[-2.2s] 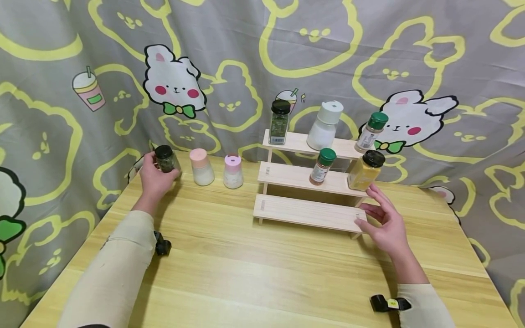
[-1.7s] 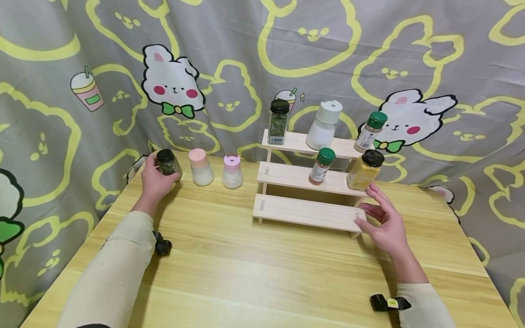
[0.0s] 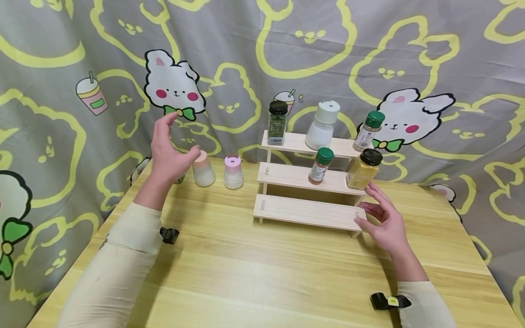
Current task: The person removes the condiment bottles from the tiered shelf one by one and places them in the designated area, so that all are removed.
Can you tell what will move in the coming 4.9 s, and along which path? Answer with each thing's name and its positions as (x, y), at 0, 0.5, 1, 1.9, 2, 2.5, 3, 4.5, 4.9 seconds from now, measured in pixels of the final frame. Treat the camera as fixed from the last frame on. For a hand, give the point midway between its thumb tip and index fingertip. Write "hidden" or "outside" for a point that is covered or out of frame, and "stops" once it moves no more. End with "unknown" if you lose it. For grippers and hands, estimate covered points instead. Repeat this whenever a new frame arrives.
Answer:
left hand: (185, 128) (206, 119) (235, 118) (286, 136) (292, 138) (315, 148) (320, 159) stops

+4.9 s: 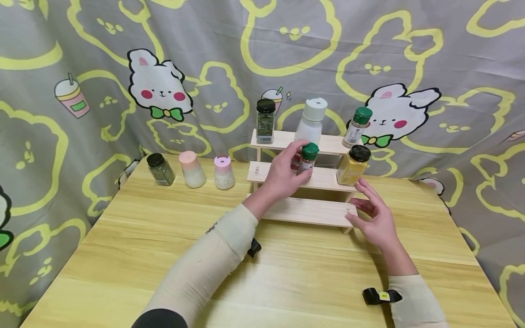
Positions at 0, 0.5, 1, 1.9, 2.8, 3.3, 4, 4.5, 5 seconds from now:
green-capped bottle of red-brown spice: (307, 160) (301, 157) (285, 150) (251, 149) (228, 166) (223, 179) (218, 185) (220, 189) (219, 191)
left hand: (311, 157) (306, 152) (289, 146) (253, 144) (229, 163) (225, 175) (220, 182) (220, 186) (220, 188)

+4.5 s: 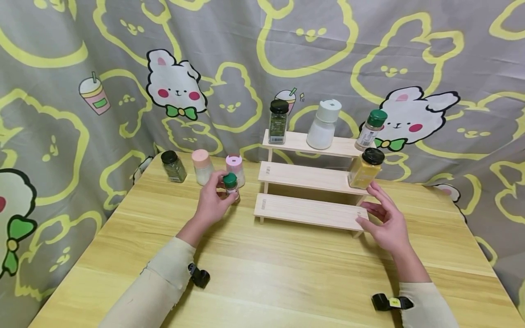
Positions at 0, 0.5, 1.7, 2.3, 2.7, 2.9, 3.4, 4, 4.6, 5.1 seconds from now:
left hand: (232, 184) (231, 186) (228, 175) (257, 169) (279, 166) (289, 166) (317, 167) (341, 167) (362, 166) (372, 165)

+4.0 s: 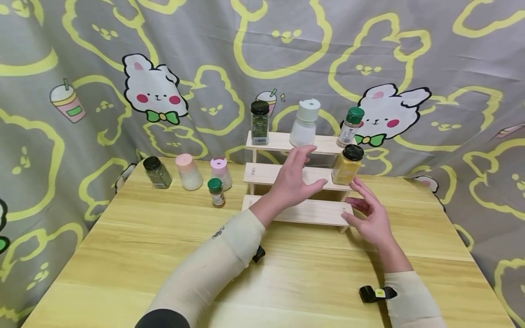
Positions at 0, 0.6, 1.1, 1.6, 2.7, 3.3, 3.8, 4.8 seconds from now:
black-capped jar of yellow powder: (348, 165) (348, 165) (348, 165) (348, 165) (348, 165) (333, 161) (310, 156) (257, 150)
left hand: (322, 164) (342, 162) (352, 162) (353, 161) (353, 162) (336, 159) (311, 155) (256, 147)

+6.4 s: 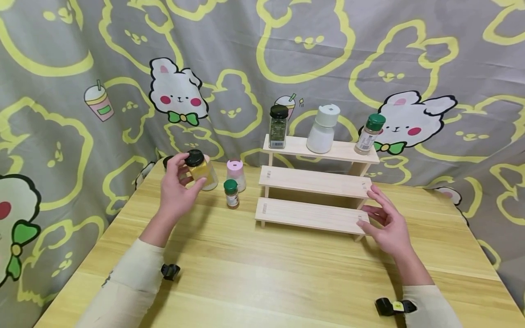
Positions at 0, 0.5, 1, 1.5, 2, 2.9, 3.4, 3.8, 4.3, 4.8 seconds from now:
black-capped jar of yellow powder: (199, 169) (194, 179) (194, 186) (196, 189) stops
left hand: (195, 166) (190, 177) (189, 183) (192, 187) (192, 189) (192, 180) (201, 159) (218, 148) (240, 138) (259, 128)

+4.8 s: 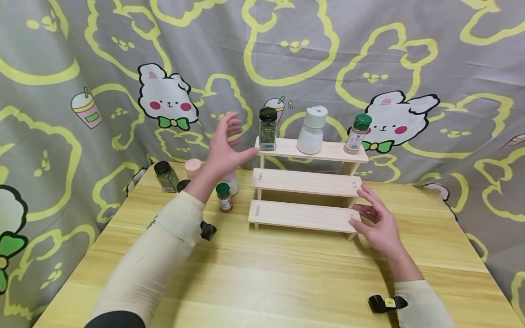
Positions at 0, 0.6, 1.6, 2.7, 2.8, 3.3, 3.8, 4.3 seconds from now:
black-capped jar of leafy herbs with barcode: (267, 129) (267, 129) (267, 127) (240, 124) (236, 124) (212, 124) (190, 129) (167, 139)
left hand: (248, 130) (264, 126) (269, 124) (241, 120) (236, 121) (209, 121) (187, 125) (160, 136)

